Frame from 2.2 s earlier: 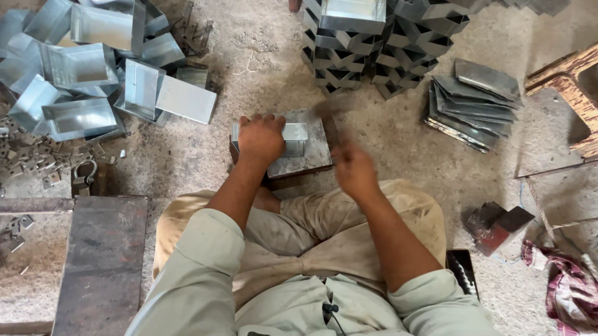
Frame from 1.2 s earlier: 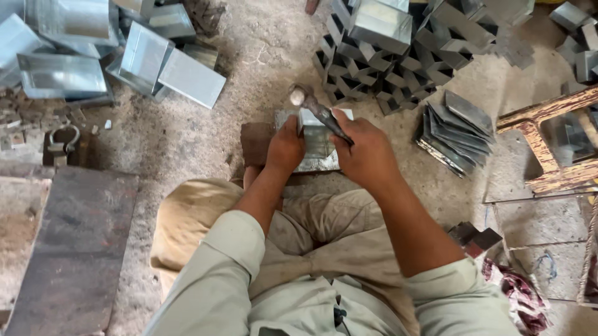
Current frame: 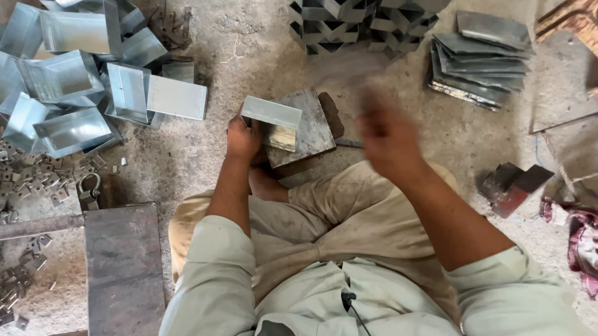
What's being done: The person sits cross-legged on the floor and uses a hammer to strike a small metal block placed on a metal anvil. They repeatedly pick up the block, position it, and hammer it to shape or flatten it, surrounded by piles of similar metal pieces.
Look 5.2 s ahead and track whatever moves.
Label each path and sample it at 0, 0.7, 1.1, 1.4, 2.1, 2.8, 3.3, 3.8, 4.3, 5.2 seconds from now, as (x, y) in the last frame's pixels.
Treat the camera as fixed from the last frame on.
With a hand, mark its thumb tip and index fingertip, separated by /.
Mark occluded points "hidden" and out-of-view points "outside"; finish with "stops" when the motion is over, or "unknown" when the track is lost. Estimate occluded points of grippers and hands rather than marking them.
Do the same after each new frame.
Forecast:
ball-peen hammer: (363, 89) (374, 91) (335, 129) (334, 124) (329, 118) (343, 111) (333, 117) (344, 120) (353, 106) (321, 135)
open sheet-metal box: (272, 123) (268, 123) (266, 126) (270, 136) (271, 139) (276, 133) (277, 137) (271, 123) stops
left hand: (256, 114)/(253, 103) (253, 117)/(251, 107) (247, 124)/(239, 112) (251, 133)/(243, 122) (255, 132)/(247, 121) (269, 122)/(278, 109) (271, 129)/(278, 119) (290, 136)/(268, 98) (282, 153)/(265, 99) (283, 151)/(267, 98)
right hand: (368, 121)/(371, 94) (360, 128)/(371, 98) (340, 148)/(342, 133) (339, 145)/(340, 128) (332, 137)/(335, 114) (345, 128)/(352, 106) (339, 135)/(342, 116) (344, 141)/(347, 133) (356, 127)/(364, 106) (328, 148)/(330, 136)

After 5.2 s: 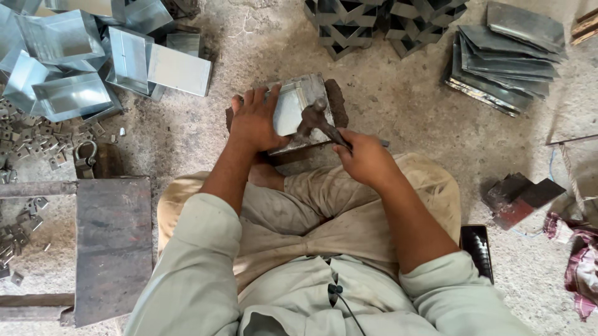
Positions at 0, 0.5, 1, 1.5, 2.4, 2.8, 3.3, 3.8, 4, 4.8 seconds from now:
ball-peen hammer: (327, 128) (478, 83) (338, 108) (331, 110) (356, 114) (370, 129) (364, 128) (367, 128) (368, 127) (355, 103)
open sheet-metal box: (278, 111) (284, 92) (287, 84) (288, 82) (285, 85) (282, 102) (285, 103) (272, 130) (274, 124) (292, 116)
left hand: (288, 141)/(275, 84) (307, 126)/(251, 70) (307, 120)/(257, 68) (306, 117)/(257, 67) (300, 122)/(256, 68) (307, 116)/(261, 80) (296, 113)/(270, 86) (259, 125)/(218, 97) (257, 112)/(254, 105) (279, 109)/(286, 101)
right hand: (333, 143)/(337, 130) (445, 109)/(448, 110) (352, 127)/(357, 114) (329, 130)/(334, 102) (348, 127)/(354, 100) (361, 130)/(362, 120) (353, 129)/(354, 119) (355, 130)/(356, 119) (356, 128)/(356, 118) (356, 118)/(363, 90)

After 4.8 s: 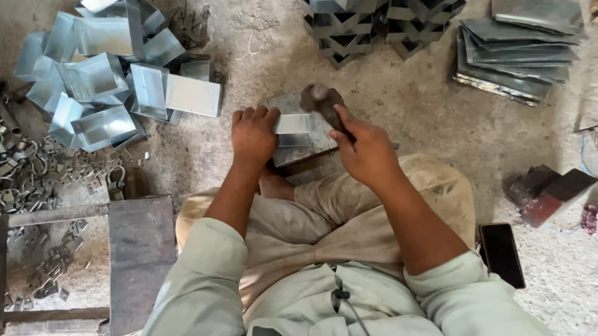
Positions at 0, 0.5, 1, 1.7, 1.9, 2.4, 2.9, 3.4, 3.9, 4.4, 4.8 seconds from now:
ball-peen hammer: (332, 114) (329, 111) (319, 115) (330, 98) (304, 100) (440, 59) (322, 103) (375, 89) (326, 104) (362, 87) (312, 92)
open sheet-metal box: (282, 130) (283, 131) (281, 128) (276, 127) (278, 128) (274, 99) (277, 99) (279, 91) (275, 94) (275, 113) (278, 115)
left hand: (269, 124)/(274, 116) (269, 128)/(274, 118) (267, 127)/(272, 118) (286, 159)/(267, 102) (283, 160)/(269, 104) (294, 134)/(240, 87) (296, 132)/(246, 87) (298, 131)/(247, 87) (291, 133)/(242, 87) (284, 143)/(255, 92) (285, 145)/(260, 93)
right hand: (334, 129)/(339, 101) (330, 131)/(336, 102) (325, 130)/(328, 108) (327, 119)/(336, 95) (310, 116)/(315, 93) (451, 105)/(426, 90) (326, 126)/(329, 106) (347, 125)/(349, 113) (329, 125)/(331, 110) (356, 113)/(353, 88) (316, 112)/(322, 85)

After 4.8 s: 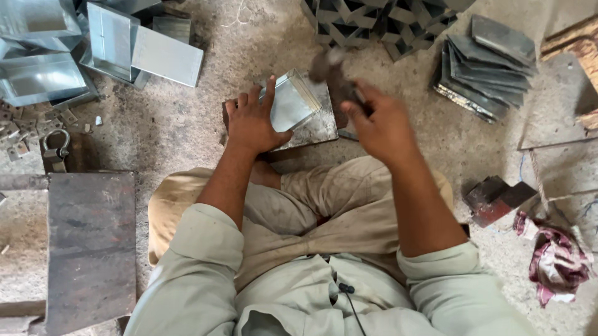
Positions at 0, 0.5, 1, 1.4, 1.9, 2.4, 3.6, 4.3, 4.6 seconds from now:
ball-peen hammer: (343, 86) (335, 113) (339, 112) (364, 135) (360, 134) (359, 134) (356, 111) (348, 108) (528, 98)
open sheet-metal box: (285, 105) (284, 109) (284, 110) (281, 106) (276, 128) (285, 123) (280, 118) (286, 117) (292, 104)
left hand: (288, 137)/(270, 78) (286, 142)/(278, 80) (285, 141)/(276, 79) (301, 103)/(263, 78) (265, 134)/(260, 83) (304, 148)/(270, 91) (299, 141)/(268, 88) (303, 145)/(275, 90) (311, 137)/(264, 84)
right hand: (346, 107)/(352, 81) (340, 126)/(346, 105) (345, 126)/(347, 112) (357, 127)/(355, 130) (350, 130)/(352, 134) (348, 130)/(349, 130) (352, 128)/(364, 103) (357, 127)/(362, 101) (484, 127)/(505, 113)

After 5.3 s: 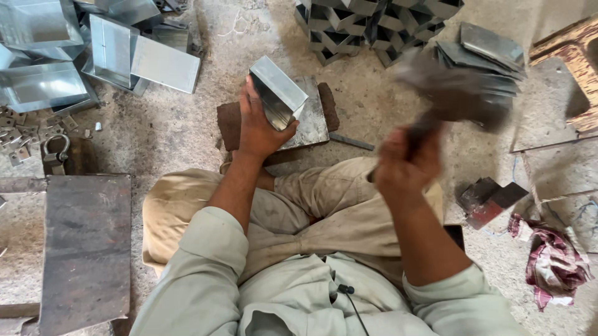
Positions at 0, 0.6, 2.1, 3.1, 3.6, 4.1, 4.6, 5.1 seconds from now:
ball-peen hammer: (437, 110) (344, 114) (348, 138) (340, 154) (339, 148) (380, 126) (532, 137) (381, 76)
open sheet-metal box: (278, 92) (280, 92) outside hidden hidden hidden hidden hidden
open sheet-metal box: hidden hidden outside outside (318, 71) (260, 127) (265, 104) (262, 103)
left hand: (296, 124)/(246, 77) (290, 129)/(248, 76) (157, 47)/(112, 7) (352, 10)/outside (291, 106)/(288, 104) (248, 105)/(250, 95) (275, 97)/(281, 93) (274, 98)/(279, 93)
right hand: (388, 133)/(420, 105) (340, 133)/(347, 107) (344, 149)/(340, 139) (332, 166)/(333, 160) (328, 156)/(333, 150) (369, 131)/(390, 105) (510, 126)/(527, 109) (355, 107)/(377, 77)

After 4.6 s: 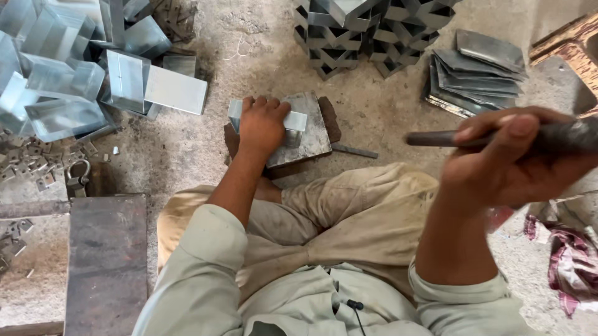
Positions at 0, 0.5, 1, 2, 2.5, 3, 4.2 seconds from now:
ball-peen hammer: (523, 138) (377, 90) (331, 118) (325, 100) (317, 101) (474, 124) (346, 143)
open sheet-metal box: (269, 124) (267, 123) (269, 123) (266, 127) (263, 125) (263, 102) (262, 118)
left hand: (279, 116)/(285, 112) (278, 117)/(283, 112) (281, 118)/(287, 113) (287, 157)/(274, 101) (285, 152)/(272, 98) (296, 137)/(248, 81) (293, 129)/(254, 91)
right hand: (501, 130)/(516, 112) (355, 120)/(373, 91) (338, 135)/(343, 108) (327, 121)/(331, 96) (326, 121)/(327, 96) (503, 121)/(500, 111) (341, 147)/(340, 135)

